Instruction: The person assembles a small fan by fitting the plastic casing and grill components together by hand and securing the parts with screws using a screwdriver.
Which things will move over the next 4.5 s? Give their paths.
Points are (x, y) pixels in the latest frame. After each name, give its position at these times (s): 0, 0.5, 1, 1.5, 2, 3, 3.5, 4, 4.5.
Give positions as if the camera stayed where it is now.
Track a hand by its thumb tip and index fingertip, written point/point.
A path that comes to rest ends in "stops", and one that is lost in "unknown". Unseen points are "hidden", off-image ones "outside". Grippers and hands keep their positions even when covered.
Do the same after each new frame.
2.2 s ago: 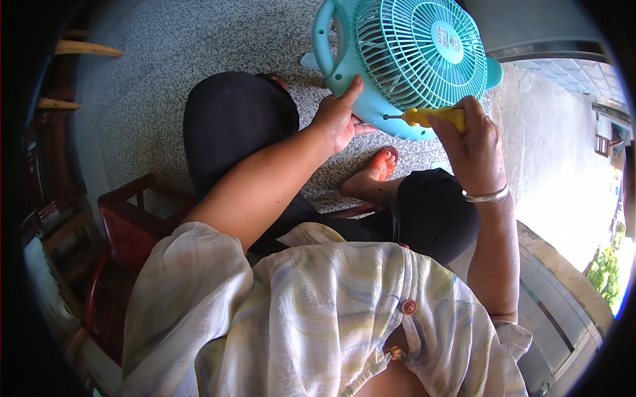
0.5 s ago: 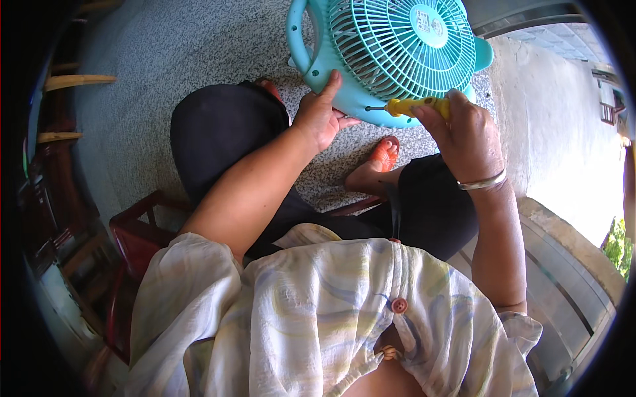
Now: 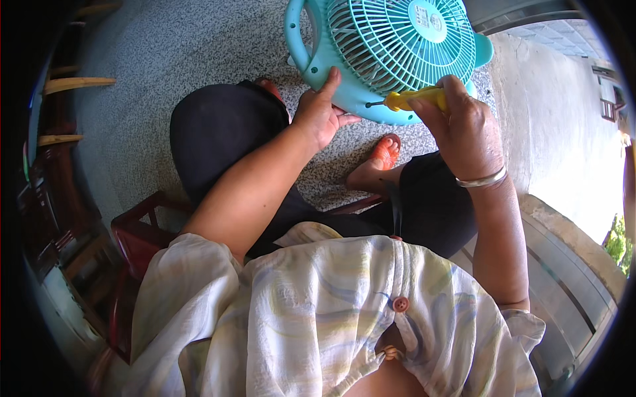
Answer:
turquoise plastic fan: (386, 50) (388, 48) (388, 49) (389, 48) (383, 36) stops
yellow-handled screwdriver: (411, 100) (415, 103) (457, 153) (462, 142) (378, 83) (363, 85) (360, 76) stops
left hand: (335, 67)/(347, 76) (336, 67)/(351, 76) (325, 72)/(338, 82) (333, 76)/(342, 84) (346, 87)/(351, 83) (351, 91)/(352, 83) (353, 87)/(355, 83) (355, 83)/(356, 83) (357, 83)/(356, 81)
right hand: (413, 105)/(443, 99) (410, 107)/(441, 113) (468, 154)/(481, 157) (477, 150)/(485, 142) (402, 100)/(407, 68) (371, 97)/(381, 69) (380, 89)/(378, 59) (370, 79)/(384, 47) (373, 91)/(383, 60)

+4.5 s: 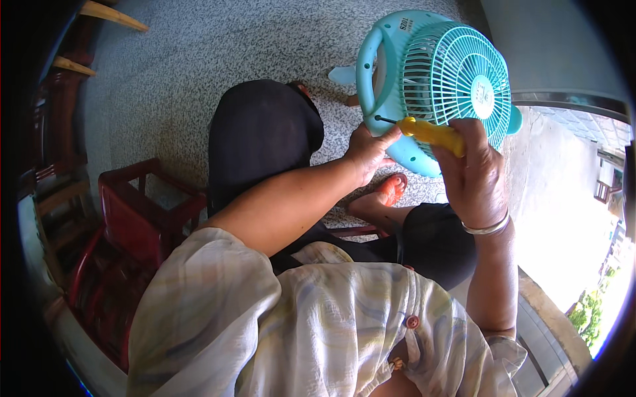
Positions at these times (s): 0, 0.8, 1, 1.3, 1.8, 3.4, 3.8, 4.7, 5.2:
yellow-handled screwdriver: (425, 132) (421, 132) (423, 127) (418, 127) (424, 125) (420, 125) (417, 118) (417, 121) (418, 124)
right hand: (432, 152)/(452, 130) (435, 140)/(451, 125) (440, 128)/(457, 126) (431, 137)/(450, 125) (445, 131)/(459, 122) (435, 135)/(456, 126) (428, 130)/(454, 125) (431, 131)/(445, 114) (422, 133)/(450, 134)

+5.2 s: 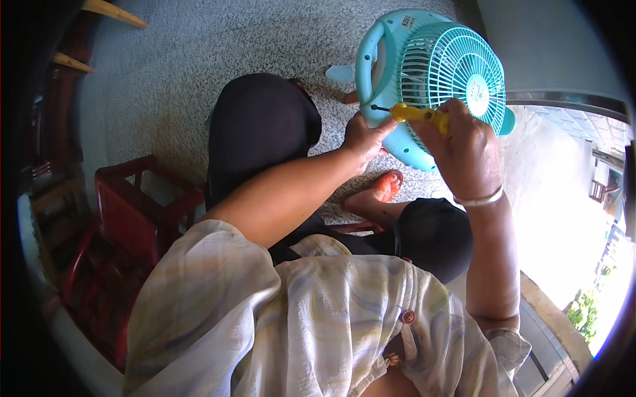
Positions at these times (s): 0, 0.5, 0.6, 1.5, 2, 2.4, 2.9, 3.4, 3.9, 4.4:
turquoise plastic fan: (432, 83) (431, 92) (431, 91) (437, 95) (436, 96) (434, 95) (435, 96) (418, 91) (389, 65) (407, 73)
yellow-handled screwdriver: (415, 115) (460, 178) (456, 181) (443, 176) (450, 177) (460, 196) (497, 252) hidden hidden hidden
left hand: (395, 120)/(385, 118) (383, 122)/(366, 112) (384, 123)/(366, 112) (376, 92)/(375, 88) (399, 74)/(403, 83) (381, 72)/(380, 85) (367, 87)/(361, 90) (355, 70)/(336, 73) (322, 46)/(311, 52) (355, 80)/(356, 101)
right hand: (419, 123)/(446, 124) (473, 190)/(483, 179) (468, 194)/(478, 183) (438, 179)/(441, 140) (446, 181)/(447, 139) (462, 197)/(460, 164) (505, 244)/(509, 234) (434, 222)/(433, 222) (414, 223)/(413, 220) (410, 216)/(413, 215)

